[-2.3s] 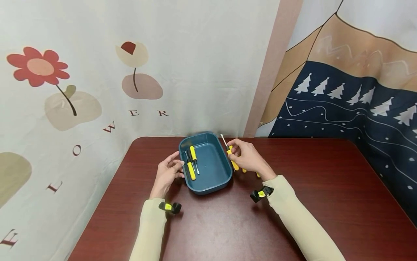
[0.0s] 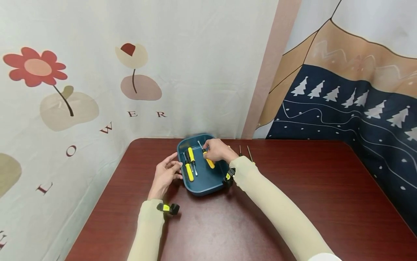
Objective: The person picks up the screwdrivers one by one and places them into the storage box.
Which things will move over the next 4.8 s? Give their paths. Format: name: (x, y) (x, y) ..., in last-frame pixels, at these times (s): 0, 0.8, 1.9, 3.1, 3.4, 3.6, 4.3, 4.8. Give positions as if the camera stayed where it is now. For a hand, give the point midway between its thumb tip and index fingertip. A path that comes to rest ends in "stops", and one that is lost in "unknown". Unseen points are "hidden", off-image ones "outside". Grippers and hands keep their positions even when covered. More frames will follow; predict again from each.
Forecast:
yellow and black screwdriver: (206, 155) (203, 158) (199, 163) stops
right hand: (198, 153) (195, 154) (193, 161) (190, 165) (191, 164) (190, 164) (188, 158) (189, 158)

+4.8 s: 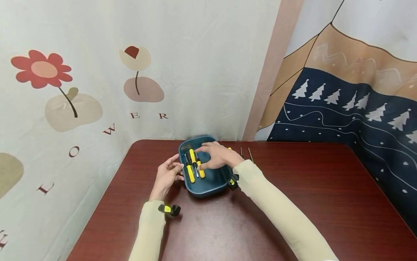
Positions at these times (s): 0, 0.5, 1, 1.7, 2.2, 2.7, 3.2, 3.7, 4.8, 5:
yellow-handled long screwdriver: (252, 160) (252, 160) (252, 160) (252, 160) (252, 160) (252, 160) (252, 160) (260, 165) stops

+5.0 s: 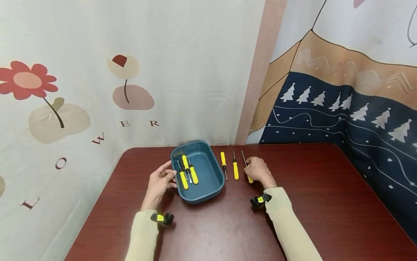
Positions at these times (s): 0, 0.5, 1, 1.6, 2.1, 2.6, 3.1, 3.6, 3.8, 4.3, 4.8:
yellow-handled long screwdriver: (247, 167) (246, 165) (243, 164) (238, 162) (233, 161) (227, 160) (220, 160) (215, 159) (213, 159) (207, 160) (205, 159)
right hand: (241, 165) (241, 165) (238, 163) (233, 161) (228, 160) (222, 160) (213, 159) (208, 159) (206, 158) (200, 158) (197, 157)

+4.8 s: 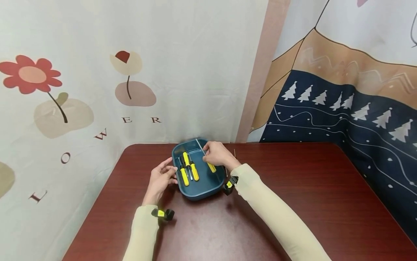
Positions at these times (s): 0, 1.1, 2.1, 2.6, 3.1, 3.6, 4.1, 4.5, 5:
yellow-handled long screwdriver: (206, 156) (200, 160) (198, 165) stops
right hand: (198, 154) (195, 161) (191, 164) (190, 166) (191, 168) (190, 167) (187, 166) (183, 164) (184, 162)

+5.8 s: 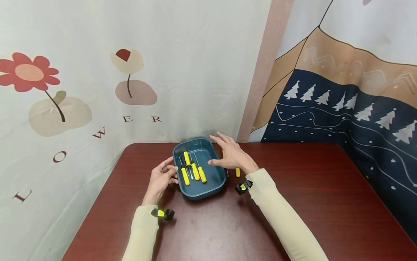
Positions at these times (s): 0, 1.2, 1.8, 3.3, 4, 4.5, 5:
yellow and black screwdriver: (238, 170) (238, 170) (236, 163) (234, 161) (229, 157) (223, 154) (217, 155)
right hand: (204, 150) (229, 152) (230, 159) (230, 158) (226, 154) (222, 151) (217, 151)

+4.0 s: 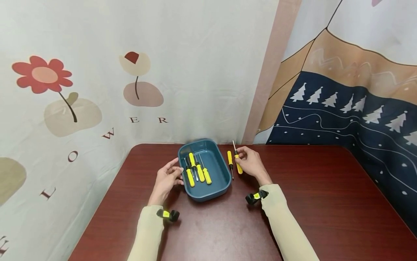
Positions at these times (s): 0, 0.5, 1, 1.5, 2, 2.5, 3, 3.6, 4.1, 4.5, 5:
yellow and black screwdriver: (237, 157) (234, 154) (229, 154) (223, 155) (216, 156) (213, 155) (209, 155) (208, 157) (207, 159) (207, 161) (206, 163)
right hand: (231, 155) (227, 153) (222, 152) (216, 153) (209, 154) (206, 153) (201, 153) (200, 155) (200, 161) stops

